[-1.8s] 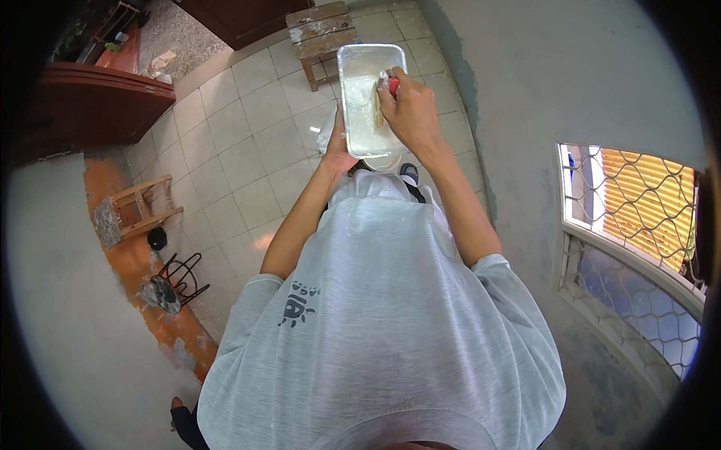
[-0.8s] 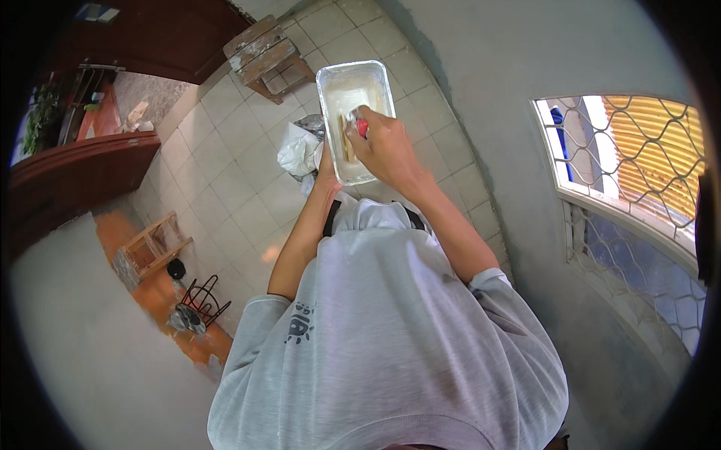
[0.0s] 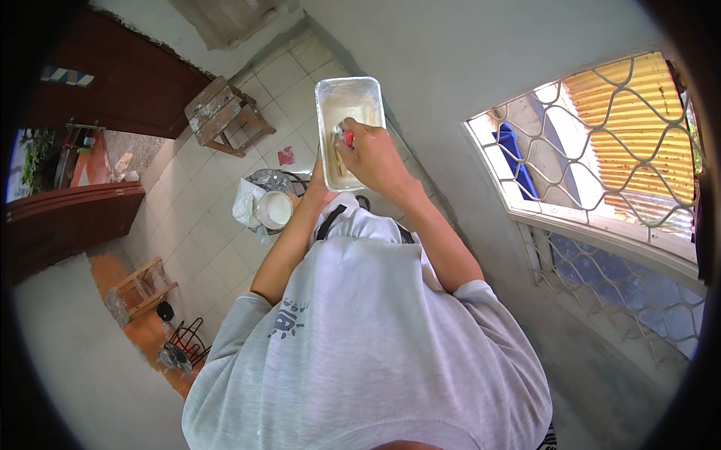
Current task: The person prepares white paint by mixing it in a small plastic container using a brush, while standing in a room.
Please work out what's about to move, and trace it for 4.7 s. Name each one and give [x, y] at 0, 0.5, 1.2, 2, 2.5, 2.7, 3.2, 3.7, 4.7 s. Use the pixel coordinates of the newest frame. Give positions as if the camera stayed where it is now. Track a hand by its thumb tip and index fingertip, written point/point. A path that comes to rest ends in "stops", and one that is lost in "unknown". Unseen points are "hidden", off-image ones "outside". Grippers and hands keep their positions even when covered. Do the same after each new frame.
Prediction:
rectangular plastic paint container: [350, 130] [335, 96] [285, 24] outside outside outside outside outside outside
wooden paintbrush with red tip: [341, 141] [344, 84] [268, 7] outside outside outside outside outside outside
left hand: [330, 140]/[348, 134] [319, 106]/[338, 102] [264, 33]/[286, 30] outside outside outside outside outside outside
right hand: [344, 139]/[350, 128] [340, 79]/[347, 70] [272, 1]/outside outside outside outside outside outside outside

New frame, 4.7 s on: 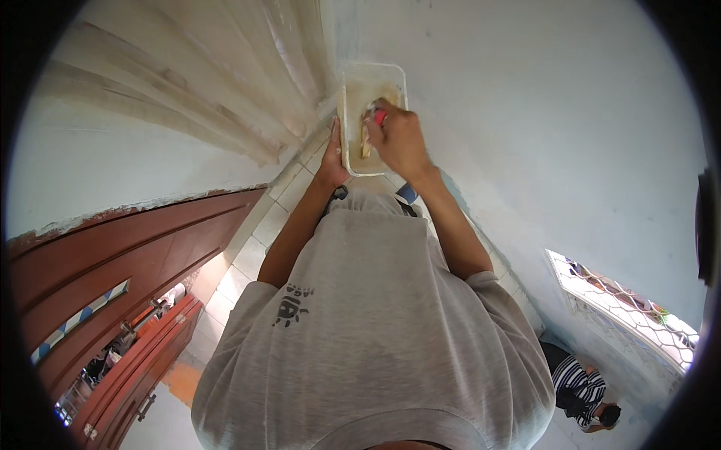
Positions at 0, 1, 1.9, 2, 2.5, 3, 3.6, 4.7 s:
rectangular plastic paint container: [374, 118] [366, 117] [361, 120] [363, 118] [360, 122] [353, 122] [368, 127] [363, 128]
wooden paintbrush with red tip: [370, 124] [365, 118] [369, 111] [360, 130] [352, 131] [367, 125] [374, 110] [372, 116]
right hand: [370, 115]/[374, 109] [368, 110]/[370, 104] [366, 111]/[369, 104] [360, 119]/[362, 113] [356, 119]/[356, 112] [361, 110]/[363, 104] [377, 108]/[379, 104] [376, 112]/[381, 108]

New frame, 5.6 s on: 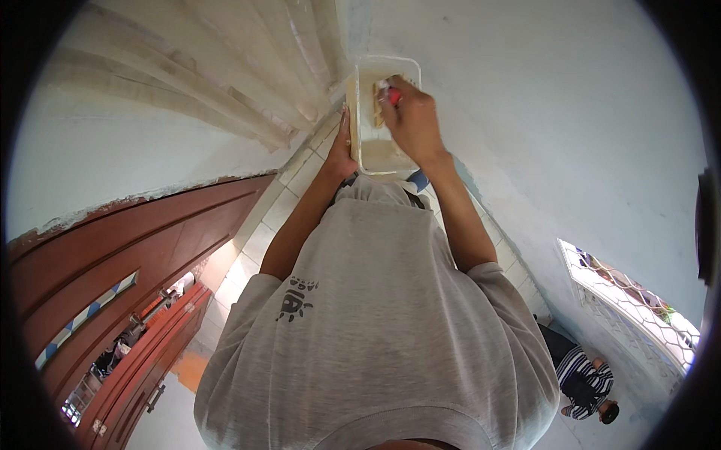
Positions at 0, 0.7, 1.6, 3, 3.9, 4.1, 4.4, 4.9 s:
rectangular plastic paint container: [386, 115] [381, 114] [372, 108] [402, 118] [440, 124] [447, 123] [450, 122] [459, 129]
wooden paintbrush with red tip: [382, 98] [395, 97] [365, 98] [431, 119] [471, 136] [478, 140] [493, 146] [502, 160]
left hand: [347, 109]/[376, 105] [349, 106]/[379, 102] [347, 112]/[372, 106] [366, 110]/[389, 106] [414, 111]/[445, 118] [425, 116]/[449, 120] [434, 129]/[454, 126] [439, 135]/[453, 133]
right hand: [385, 100]/[388, 90] [394, 93]/[397, 86] [371, 90]/[376, 86] [462, 128]/[455, 116] [494, 143]/[481, 129] [503, 149]/[488, 133] [520, 164]/[503, 144] [524, 182]/[511, 157]

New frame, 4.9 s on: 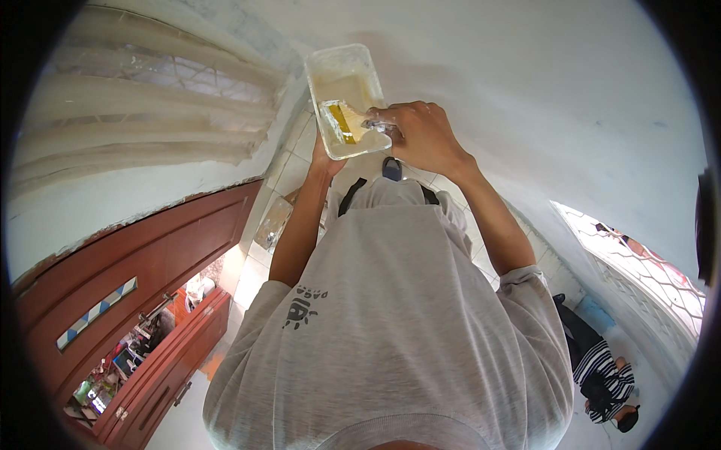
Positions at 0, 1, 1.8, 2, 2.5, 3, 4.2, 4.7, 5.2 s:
rectangular plastic paint container: [347, 101] [356, 97] [348, 111] [349, 110] [361, 111] [357, 101] [348, 101] [358, 103] [358, 101]
wooden paintbrush with red tip: [357, 121] [370, 122] [388, 106] [387, 104] [382, 112] [375, 109] [389, 91] [378, 109] [366, 100]
left hand: [321, 116]/[346, 108] [333, 112]/[354, 102] [320, 125]/[349, 115] [323, 121]/[350, 114] [333, 106]/[361, 105] [336, 105]/[358, 102] [323, 108]/[348, 98] [337, 100]/[362, 92] unknown
right hand: [401, 138]/[373, 114] [406, 141]/[386, 117] [428, 118]/[421, 101] [429, 104]/[420, 90] [419, 102]/[397, 91] [410, 110]/[386, 97] [423, 108]/[408, 87] [420, 121]/[400, 101] [400, 110]/[386, 93]

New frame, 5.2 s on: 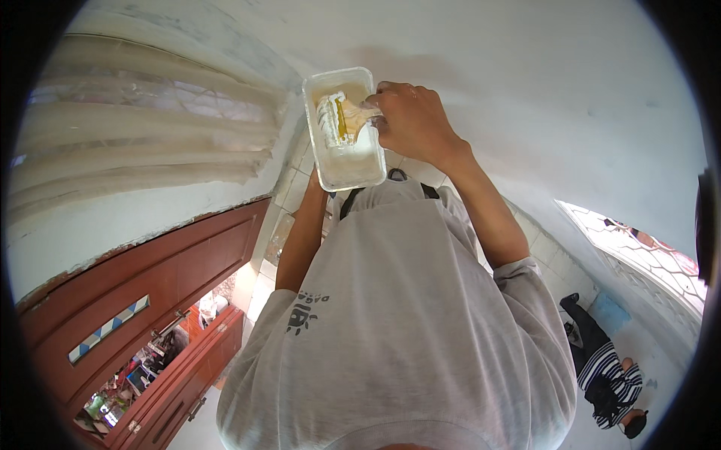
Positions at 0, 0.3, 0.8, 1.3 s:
right hand: [387, 123]/[373, 107] [387, 126]/[372, 111] [380, 131]/[373, 123] [397, 115]/[389, 104]

